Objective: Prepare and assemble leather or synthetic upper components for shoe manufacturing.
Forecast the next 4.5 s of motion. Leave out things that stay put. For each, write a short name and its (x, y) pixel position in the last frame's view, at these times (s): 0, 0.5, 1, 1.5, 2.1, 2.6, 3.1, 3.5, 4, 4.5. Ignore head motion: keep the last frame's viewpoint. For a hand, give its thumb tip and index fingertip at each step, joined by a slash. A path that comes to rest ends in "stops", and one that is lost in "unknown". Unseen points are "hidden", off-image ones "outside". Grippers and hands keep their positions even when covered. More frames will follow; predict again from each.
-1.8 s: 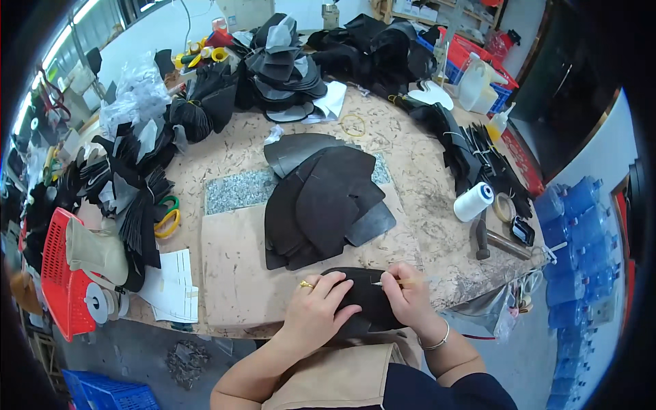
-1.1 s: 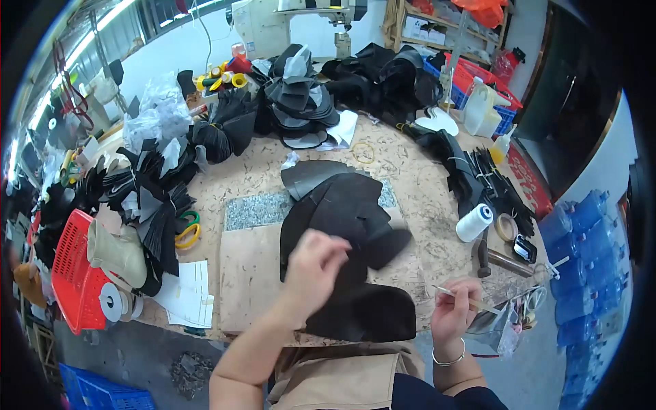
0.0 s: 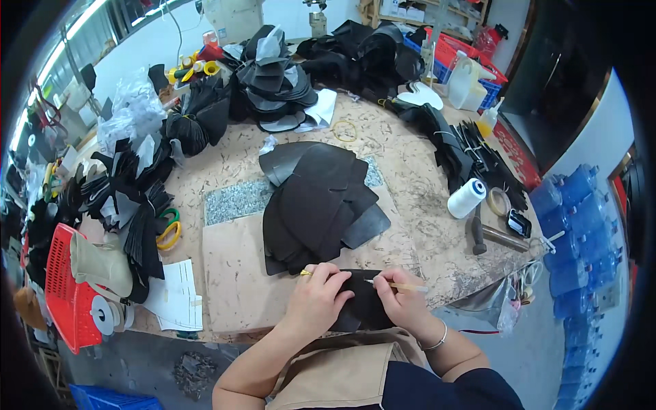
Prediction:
thin marking pen: (398, 285) (451, 285) (402, 280) (400, 282) (460, 289) (400, 280) (400, 284) (410, 280) (450, 274) (420, 261)
black leather piece: (361, 300) (365, 275) (314, 201) (314, 201) hidden hidden hidden hidden hidden hidden
black leather piece: hidden (366, 303) (366, 303) (366, 303) (337, 205) (317, 197) (317, 197) (317, 197) hidden hidden
black leather piece: hidden hidden hidden hidden (362, 303) (362, 303) (362, 303) (362, 303) (350, 204) (334, 193)
black leather piece: hidden hidden hidden hidden hidden hidden hidden hidden (356, 305) (377, 298)
left hand: (349, 293)/(348, 276) (338, 261)/(332, 256) (351, 288)/(351, 268) (351, 287)/(351, 269) (307, 215)/(301, 198) (351, 289)/(351, 272) (354, 290)/(353, 273) (356, 285)/(355, 273) (321, 209)/(317, 200) (352, 331)/(372, 277)
right hand: (379, 280)/(380, 280) (436, 272)/(432, 275) (380, 274)/(382, 273) (379, 276)/(381, 275) (443, 273)/(440, 275) (379, 275)/(381, 274) (381, 279)/(384, 281) (397, 276)/(398, 279) (452, 268)/(450, 271) (415, 253)/(414, 259)

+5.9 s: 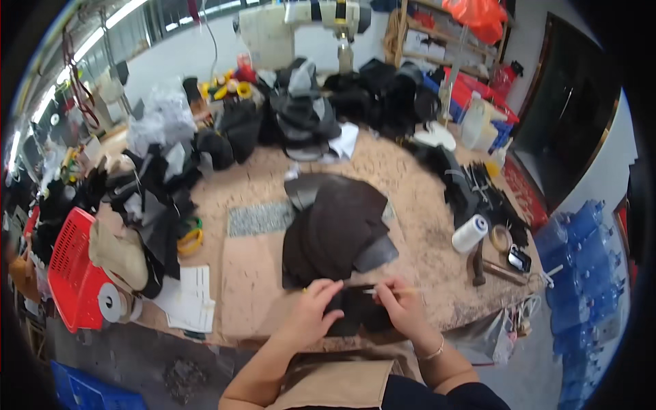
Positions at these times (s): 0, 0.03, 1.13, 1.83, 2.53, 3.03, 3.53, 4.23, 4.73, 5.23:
thin marking pen: (394, 291) (393, 287) (384, 292) (443, 294) (429, 285) hidden hidden hidden hidden (406, 284)
black leather piece: hidden hidden (356, 310) (352, 236) (342, 224) stops
left hand: (339, 311)/(340, 281) (339, 311)/(340, 280) (341, 316)/(343, 298) (324, 279)/(330, 276) (358, 310)/(357, 291) (345, 335)/(347, 301) (340, 327)/(355, 314) (338, 331)/(350, 318) (328, 331)/(331, 323) unknown
right hand: (378, 285)/(376, 289) (379, 285)/(377, 287) (369, 288)/(371, 290) (445, 273)/(439, 275) (428, 274)/(424, 277) (403, 295)/(402, 286) (408, 298)/(405, 288) (402, 296)/(403, 281) (404, 295)/(400, 282) (397, 282)/(389, 279)

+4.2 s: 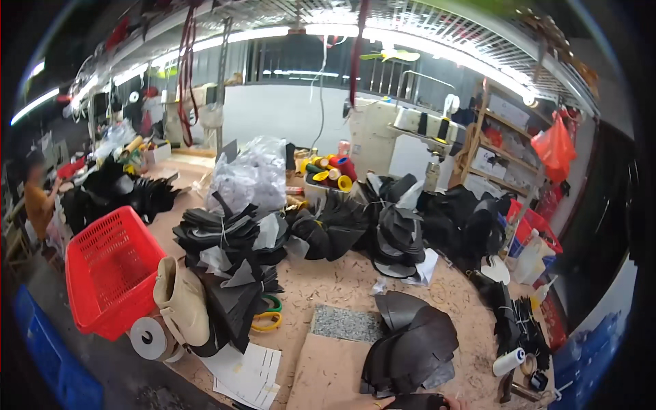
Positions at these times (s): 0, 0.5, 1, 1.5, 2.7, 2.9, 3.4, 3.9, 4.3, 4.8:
thin marking pen: hidden hidden (456, 399) (421, 395) (434, 399) (434, 399) (431, 402) (440, 397) (442, 384) (444, 368)
black leather piece: (416, 403) (416, 403) (416, 403) (416, 403) (416, 403) (416, 403) (416, 403) outside (448, 364) hidden
right hand: (442, 406)/(447, 394) (443, 405)/(444, 395) (451, 396)/(444, 394) (416, 392)/(413, 393) (425, 394)/(423, 398) (423, 395)/(422, 397) (422, 397)/(422, 401) (438, 392)/(432, 398) (494, 387)/(485, 383) (427, 373)/(449, 346)

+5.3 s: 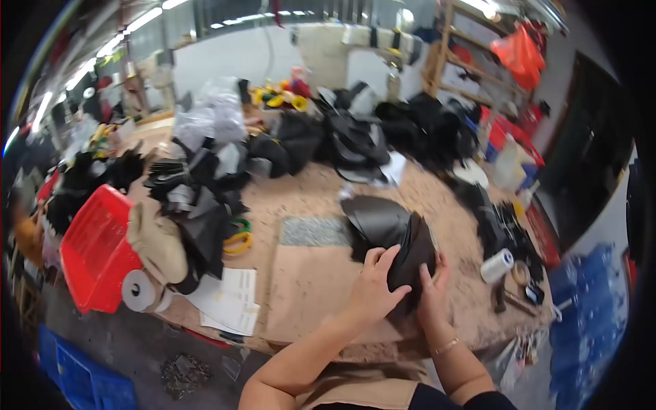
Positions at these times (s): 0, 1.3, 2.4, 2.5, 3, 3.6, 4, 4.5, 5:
thin marking pen: hidden hidden (483, 265) (490, 270) (430, 319) (387, 340) (384, 342) (393, 340) (380, 338)
stack of black leather pieces: (412, 264) (410, 273) (404, 249) (394, 267) (401, 281) stops
left hand: (408, 287)/(396, 247) (383, 303)/(368, 264) (373, 250)/(364, 233) (370, 265)/(354, 248) (241, 310)/(236, 298) (232, 315)/(228, 304) (252, 299)/(248, 291) (265, 292)/(266, 283) (274, 304)/(275, 301)
right hand: (423, 267)/(439, 252) (449, 247)/(441, 240) (471, 252)/(477, 239) (477, 263)/(480, 251) (400, 317)/(400, 301) (367, 341)/(363, 327) (374, 336)/(371, 326) (382, 334)/(378, 320) (369, 334)/(366, 320)

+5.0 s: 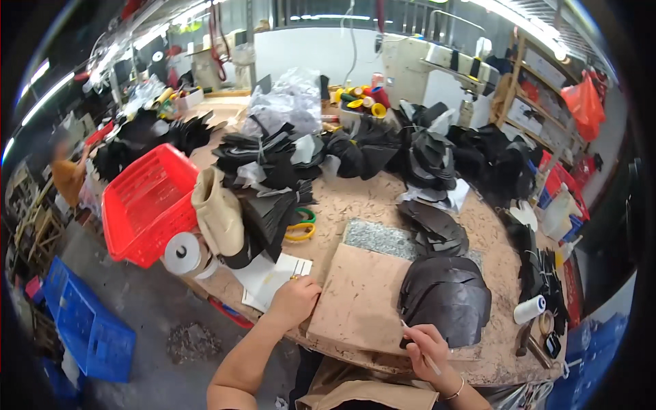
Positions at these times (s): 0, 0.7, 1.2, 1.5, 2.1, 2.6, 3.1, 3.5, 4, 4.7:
thin marking pen: (422, 348) (416, 359) (435, 368) (442, 370) (441, 372) (480, 310) (500, 263) stops
stack of black leather pieces: (445, 300) (445, 300) (445, 300) (445, 300) (445, 300) (445, 300) (444, 304) (455, 310) (382, 245) (426, 254)
left hand: (318, 297)/(319, 294) (332, 294)/(338, 290) (390, 337)/(397, 336) (389, 335)/(398, 334) (394, 343)/(403, 342) (425, 299)/(414, 264) (423, 308)/(408, 270) (433, 327)/(429, 292) (381, 257)/(351, 222) (407, 236)/(410, 215)
right hand: (407, 344)/(407, 330) (394, 354)/(395, 339) (409, 360)/(411, 350) (417, 362)/(420, 352) (417, 365)/(418, 356) (506, 290)/(495, 293) (446, 331)/(481, 298) (451, 338)/(493, 304) (446, 345)/(464, 323) (516, 345)/(530, 336)

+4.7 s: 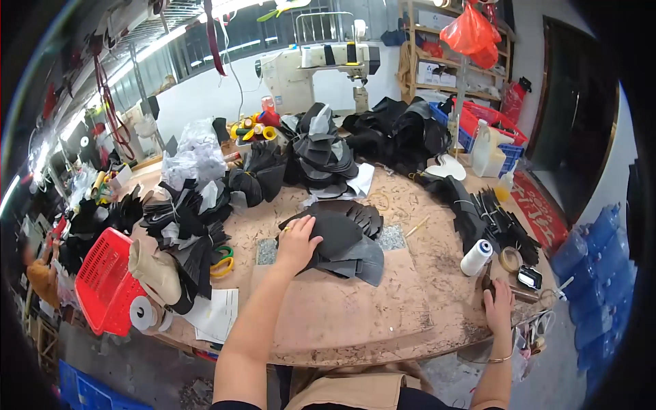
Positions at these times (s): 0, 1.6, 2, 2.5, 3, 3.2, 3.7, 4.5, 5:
white thread spool: (477, 257) (463, 302) (376, 178) (313, 113) (260, 162) (308, 234) (295, 253) (270, 217) (309, 216)
hammer: (504, 290) (509, 325) (509, 285) (518, 281) stops
left hand: (317, 237)/(311, 217) (448, 306)/(467, 292) (381, 186)/(372, 176) (317, 143)/(287, 101) (270, 180)/(255, 162) (297, 242)/(295, 206) (272, 250)/(294, 232) (254, 221)/(278, 213) (293, 289)/(276, 273)
right hand: (486, 294)/(498, 280) (515, 308)/(507, 309) (508, 257)/(508, 263) (372, 167)/(372, 132) (309, 202)/(319, 217) (322, 180)/(334, 198) (321, 206)/(339, 225) (325, 254)/(335, 259) (314, 204)/(313, 212)

